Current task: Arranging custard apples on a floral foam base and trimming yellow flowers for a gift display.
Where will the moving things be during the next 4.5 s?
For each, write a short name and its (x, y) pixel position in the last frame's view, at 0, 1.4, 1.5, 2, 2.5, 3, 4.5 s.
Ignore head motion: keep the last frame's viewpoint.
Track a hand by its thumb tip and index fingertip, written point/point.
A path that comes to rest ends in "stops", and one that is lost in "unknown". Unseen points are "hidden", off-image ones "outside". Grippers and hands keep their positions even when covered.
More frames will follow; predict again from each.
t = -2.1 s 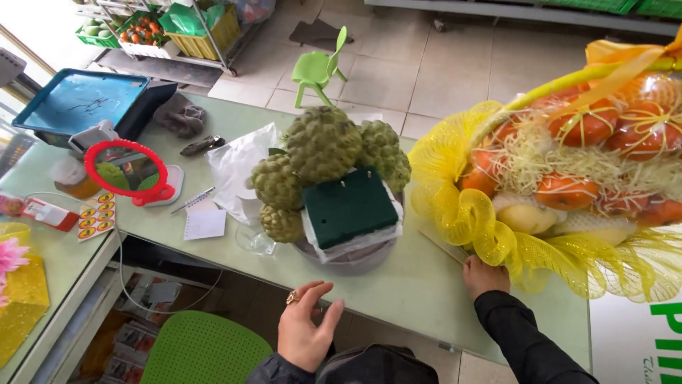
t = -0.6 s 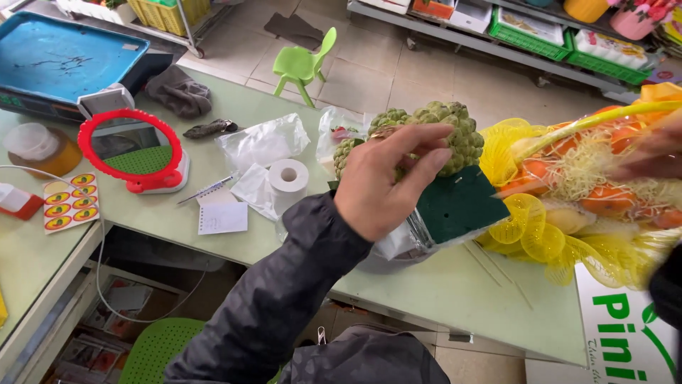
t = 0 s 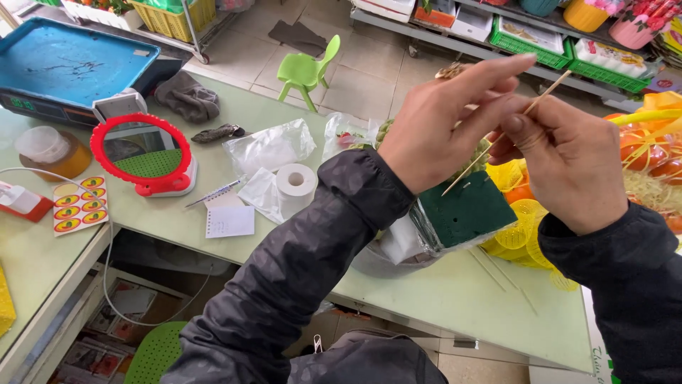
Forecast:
wooden skewer: (506, 133) hidden hidden hidden hidden hidden (450, 192)
wooden skewer: (487, 270) (487, 270) (487, 270) (487, 270) (487, 270) (487, 270) (531, 178)
left hand: (513, 106)/(529, 58) (474, 161)/(478, 162) (465, 171)/(465, 172) (452, 183)/(447, 186) (447, 190)/(441, 194) (450, 193)/(443, 178) (437, 225)/(440, 206)
right hand: (502, 115)/(495, 124) (458, 171)/(466, 187) (451, 178)/(458, 193) (528, 204)/(554, 183) (645, 272)/(656, 265) (492, 288)/(498, 283) (577, 146)/(559, 156)

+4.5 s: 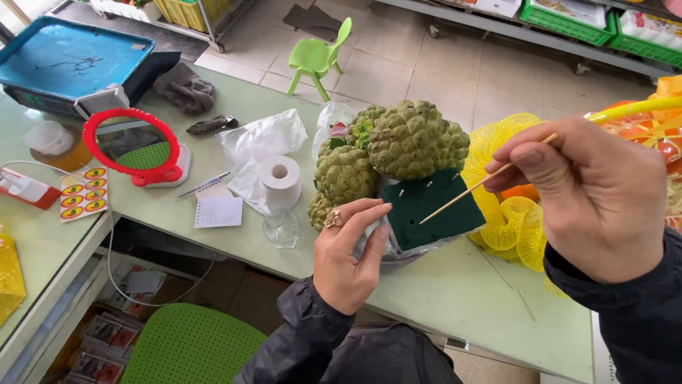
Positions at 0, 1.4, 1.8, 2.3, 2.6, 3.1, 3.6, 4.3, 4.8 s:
wooden skewer: (488, 179) (522, 172) (505, 156) (454, 149) (408, 192) hidden hidden (424, 192) (424, 192)
wooden skewer: (492, 267) (492, 267) (492, 267) (492, 267) (492, 267) (492, 267) (492, 267) (506, 298) (541, 148)
left hand: (385, 228)/(389, 208) (400, 221)/(409, 195) (397, 221)/(407, 195) (386, 214)/(391, 189) (404, 195)/(409, 170) (430, 176)/(426, 177) (416, 191)/(411, 201) (390, 187)/(379, 173) (372, 193)/(364, 184)
right hand: (516, 148)/(503, 158) (567, 147)/(544, 146) (538, 122)/(523, 131) (459, 116)/(458, 136) (416, 180)/(416, 182) (556, 230)/(560, 225) (513, 299)/(517, 295) (518, 308)/(514, 299) (639, 58)/(610, 80)

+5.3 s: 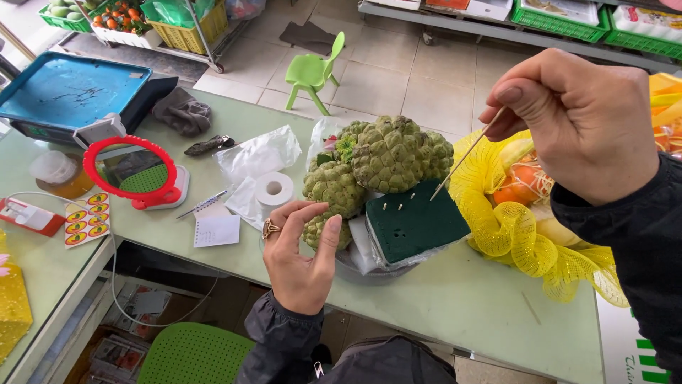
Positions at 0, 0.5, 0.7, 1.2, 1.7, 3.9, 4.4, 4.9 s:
wooden skewer: (467, 155) (433, 193) (431, 195) hidden hidden hidden hidden hidden
short wooden skewer: (531, 308) (531, 308) (531, 308) (531, 308) (531, 308) hidden outside hidden
left hand: (335, 220)/(327, 208) (351, 216)/(340, 205) (384, 206)/(379, 191) (432, 181)/(420, 186) (420, 196)/(415, 199) unknown
right hand: (498, 87)/(494, 104) (424, 175)/(429, 181) (428, 181)/(426, 173) (572, 225)/(577, 219) (616, 277)/(630, 272) (673, 289)/(671, 288) outside outside

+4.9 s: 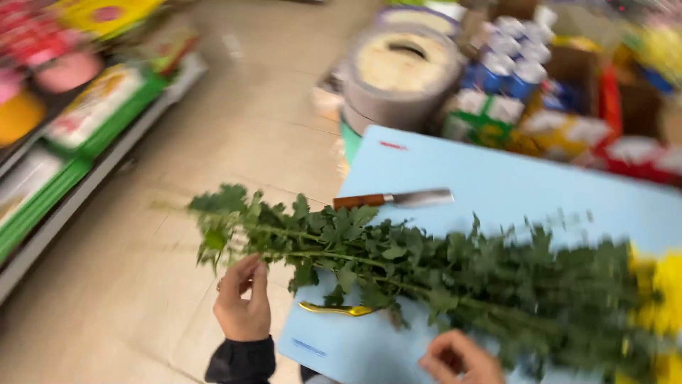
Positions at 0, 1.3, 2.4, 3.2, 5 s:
yellow chrysanthemum flower: hidden (664, 289) outside outside hidden
left hand: (264, 272)/(258, 261) (399, 288)/(405, 272) (422, 274)/(426, 261) (407, 210)/(442, 167) outside
right hand: (422, 360)/(433, 365) (301, 373)/(307, 370) outside outside outside

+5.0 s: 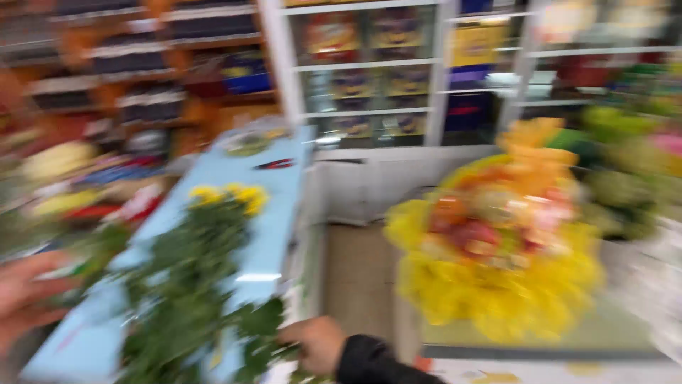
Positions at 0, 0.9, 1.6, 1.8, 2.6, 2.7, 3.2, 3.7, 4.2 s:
yellow-handled pruning shears: (214, 340) (214, 340) (214, 340) (214, 336) (210, 276) (238, 268) (216, 327) (181, 339) (176, 332)
left hand: (17, 296)/outside outside outside outside outside/(32, 380) outside (72, 367)/(75, 364) (87, 364)/(91, 367) (97, 364)/(98, 370)
right hand: (292, 358)/(275, 341) (278, 284)/(263, 279) (215, 335)/(233, 324) (213, 341)/(226, 341) (211, 279)/(225, 279) (229, 276)/(246, 271) (227, 349)/(219, 325) (165, 355)/(182, 333) (163, 346)/(165, 341)

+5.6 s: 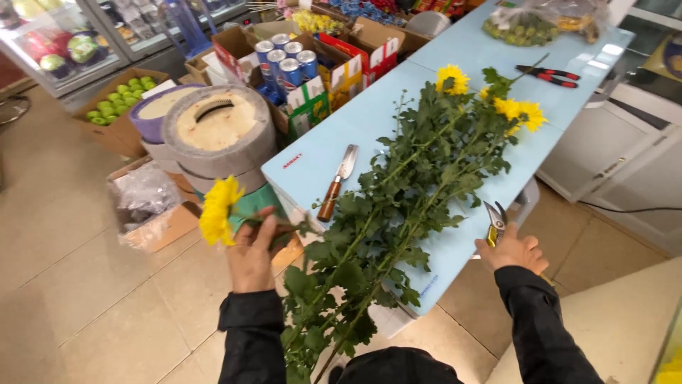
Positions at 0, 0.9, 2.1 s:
yellow chrysanthemum flower: (221, 210) (312, 147) outside
yellow-handled pruning shears: (497, 230) (459, 256) (459, 256)
left hand: (275, 215)/(271, 210) (360, 177)/(364, 158) outside/(81, 372)
right hand: (475, 240)/(508, 231) (399, 216)/(395, 217) (416, 155)/(414, 146)

